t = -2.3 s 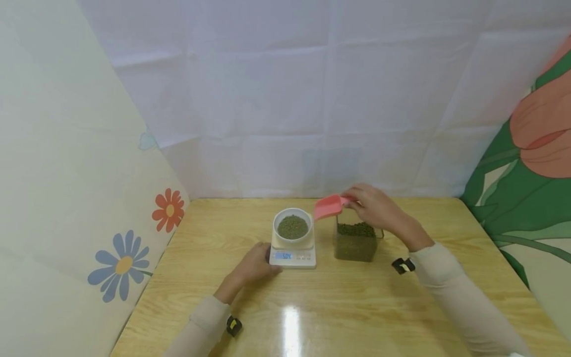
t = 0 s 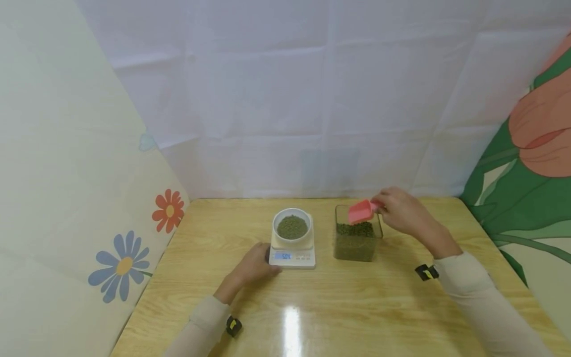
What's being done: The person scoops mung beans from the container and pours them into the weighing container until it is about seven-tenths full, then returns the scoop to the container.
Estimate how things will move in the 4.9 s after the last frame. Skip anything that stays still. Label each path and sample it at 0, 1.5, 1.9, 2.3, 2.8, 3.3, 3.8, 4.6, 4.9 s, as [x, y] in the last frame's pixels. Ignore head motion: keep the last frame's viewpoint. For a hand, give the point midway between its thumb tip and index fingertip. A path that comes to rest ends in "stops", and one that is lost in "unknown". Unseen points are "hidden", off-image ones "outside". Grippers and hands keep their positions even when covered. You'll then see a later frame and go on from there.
pink plastic scoop: [361, 211] [353, 223] [351, 223] [349, 223] [348, 223] [348, 223] [348, 222] [351, 219] [352, 218]
right hand: [377, 209] [367, 222] [365, 223] [361, 222] [359, 222] [357, 221] [358, 220] [363, 217] [366, 216]

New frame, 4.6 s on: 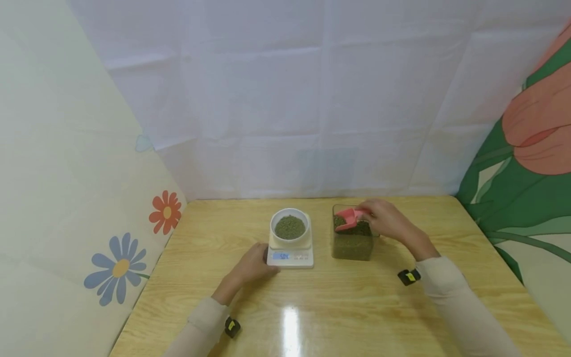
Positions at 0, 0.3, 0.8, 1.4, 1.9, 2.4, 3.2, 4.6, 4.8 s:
pink plastic scoop: [349, 218] [350, 217] [352, 216] [353, 214] [355, 213] [355, 211] [351, 205] [326, 200] [323, 202]
right hand: [360, 216] [364, 215] [367, 214] [371, 212] [373, 212] [373, 210] [368, 204] [343, 200] [340, 201]

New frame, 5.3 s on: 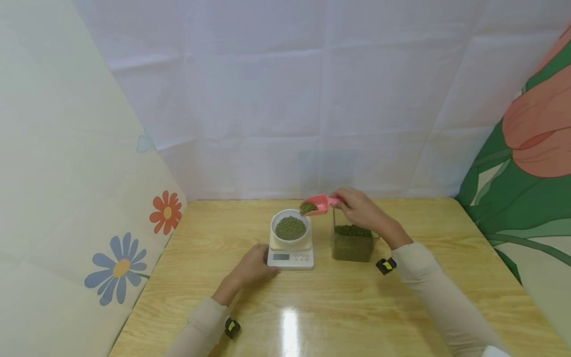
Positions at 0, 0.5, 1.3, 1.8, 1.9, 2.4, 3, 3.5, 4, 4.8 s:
pink plastic scoop: [318, 204] [315, 206] [311, 208] [310, 209] [310, 210] [308, 211] [308, 213] [308, 214] [310, 213] [322, 208]
right hand: [334, 204] [331, 206] [326, 207] [325, 208] [324, 208] [322, 209] [321, 210] [321, 211] [323, 210] [337, 206]

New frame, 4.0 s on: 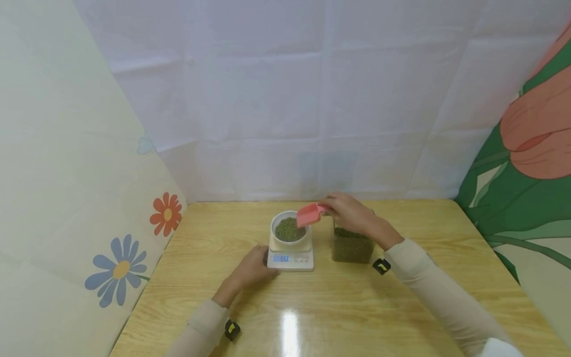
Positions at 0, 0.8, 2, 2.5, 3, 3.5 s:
pink plastic scoop: [310, 214] [321, 209] [347, 205] [352, 211] [350, 222] [348, 231]
right hand: [323, 211] [336, 207] [364, 203] [369, 209] [365, 220] [361, 226]

